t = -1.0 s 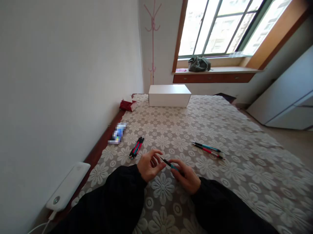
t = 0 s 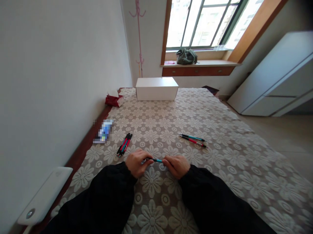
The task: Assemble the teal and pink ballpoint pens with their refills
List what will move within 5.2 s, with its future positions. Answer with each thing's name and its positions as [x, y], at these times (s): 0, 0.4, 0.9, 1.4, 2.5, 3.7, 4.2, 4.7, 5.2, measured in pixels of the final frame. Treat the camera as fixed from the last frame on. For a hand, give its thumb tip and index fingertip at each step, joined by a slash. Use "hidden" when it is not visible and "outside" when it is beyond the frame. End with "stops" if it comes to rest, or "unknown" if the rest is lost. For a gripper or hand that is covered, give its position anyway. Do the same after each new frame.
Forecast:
left hand: [152, 161]/[151, 161] [152, 162]/[148, 169] [153, 161]/[152, 164] [157, 167]/[154, 163] [156, 165]/[154, 166] [155, 164]/[155, 158] [111, 134]/[101, 125] [109, 134]/[103, 128] [108, 135]/[94, 125]
right hand: [162, 160]/[165, 166] [160, 163]/[165, 168] [161, 164]/[160, 164] [160, 165]/[158, 163] [159, 165]/[158, 166] [163, 162]/[157, 162] stops

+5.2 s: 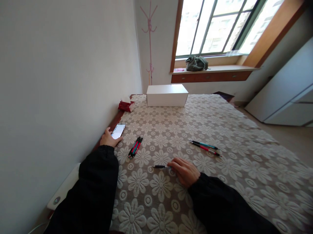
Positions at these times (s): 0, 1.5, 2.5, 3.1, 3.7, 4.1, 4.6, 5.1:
teal pen barrel: hidden hidden hidden [186, 155] [181, 157] [183, 158] [180, 160] [180, 156]
black pen grip section: [159, 166] [157, 163] [155, 163] [156, 165] [155, 160] [154, 158] stops
left hand: [121, 138]/[110, 128] [158, 166]/[159, 164] [160, 166]/[159, 167] [160, 166]/[159, 167] [153, 162]/[158, 161] [153, 159]/[156, 158] stops
right hand: [174, 168]/[168, 168] [176, 166]/[169, 165] [175, 168]/[169, 165] [173, 166]/[171, 166] [175, 166]/[174, 166] [183, 158]/[180, 156] [184, 159]/[176, 159] [182, 158]/[177, 155]

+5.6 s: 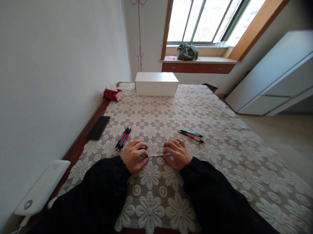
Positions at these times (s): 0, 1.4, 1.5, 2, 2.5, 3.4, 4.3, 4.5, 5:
thin white pen refill: [157, 155] [156, 157] [157, 156] [156, 157] [156, 158] [157, 157] [155, 161] [156, 160] [158, 158]
left hand: [147, 160]/[147, 158] [146, 156]/[147, 158] [146, 156]/[147, 158] [147, 157]/[147, 158] [148, 158]/[147, 158] [149, 158]/[149, 156] [156, 164]/[154, 165] [155, 164]/[154, 164] [151, 157]/[151, 158]
right hand: [165, 155]/[165, 155] [165, 156]/[164, 157] [165, 156]/[164, 157] [163, 157]/[163, 158] [161, 155]/[161, 156] [166, 151]/[161, 151] [156, 163]/[157, 164] [156, 162]/[157, 165] [170, 148]/[165, 144]

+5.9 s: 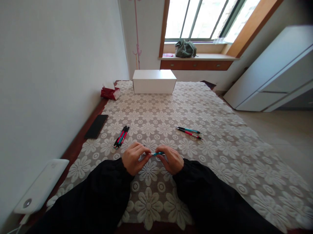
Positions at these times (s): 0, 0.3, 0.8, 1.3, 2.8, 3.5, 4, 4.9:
teal pen barrel: [160, 153] [159, 155] [156, 158] [164, 149] stops
thin white pen refill: [152, 155] [152, 156] [153, 155] [154, 155] [154, 154] [153, 148] stops
left hand: [150, 155]/[150, 156] [151, 157]/[151, 157] [153, 160]/[150, 158] [144, 150]/[148, 144] [147, 155]/[147, 155] [145, 150]/[145, 150] [144, 149]/[144, 150] [142, 148]/[144, 149]
right hand: [158, 155]/[157, 155] [158, 157]/[155, 156] [157, 160]/[150, 157] [165, 150]/[162, 147] [166, 148]/[160, 144] [167, 149]/[161, 144] [166, 150]/[160, 145] [166, 150]/[159, 146]

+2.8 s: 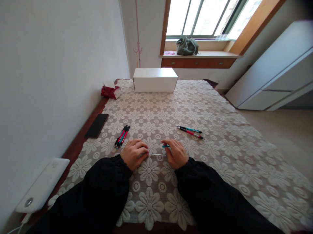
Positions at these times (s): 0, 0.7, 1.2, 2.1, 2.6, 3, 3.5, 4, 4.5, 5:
teal pen barrel: [167, 146] [168, 146] [167, 148] [166, 148] [166, 148] [162, 150] [162, 153] [160, 152] stops
thin white pen refill: [156, 154] [154, 148] [154, 148] [153, 147] [153, 148] [153, 150] [153, 151] stops
left hand: [148, 154]/[148, 155] [146, 150]/[146, 150] [145, 149]/[145, 150] [143, 148]/[144, 149] [144, 148]/[144, 149] [147, 150]/[147, 152] [148, 152]/[148, 153] stops
right hand: [167, 148]/[162, 144] [168, 148]/[163, 143] [167, 150]/[161, 145] [167, 150]/[160, 145] [166, 150]/[160, 146] [162, 152]/[157, 148] [160, 154]/[158, 154] stops

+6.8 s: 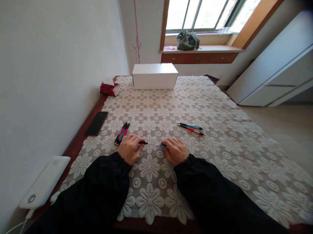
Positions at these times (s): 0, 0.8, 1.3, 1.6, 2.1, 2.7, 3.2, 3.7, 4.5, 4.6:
teal pen barrel: [163, 145] [157, 151] [156, 151] [159, 152] [160, 153] [157, 152] [159, 151] stops
black pen grip section: [143, 143] [149, 149] [150, 151] [149, 151] [149, 152] [149, 151] [151, 150] stops
left hand: [143, 144]/[145, 143] [150, 151]/[151, 150] [152, 154]/[153, 151] [152, 153]/[152, 151] [152, 154]/[153, 152] [152, 153]/[153, 152] [149, 150]/[148, 151] [148, 149]/[147, 146] [150, 150]/[148, 148] [150, 149]/[148, 149]
right hand: [162, 146]/[161, 146] [157, 153]/[155, 151] [157, 153]/[155, 152] [157, 155]/[156, 152] [157, 154]/[158, 154] [157, 153]/[157, 153] stops

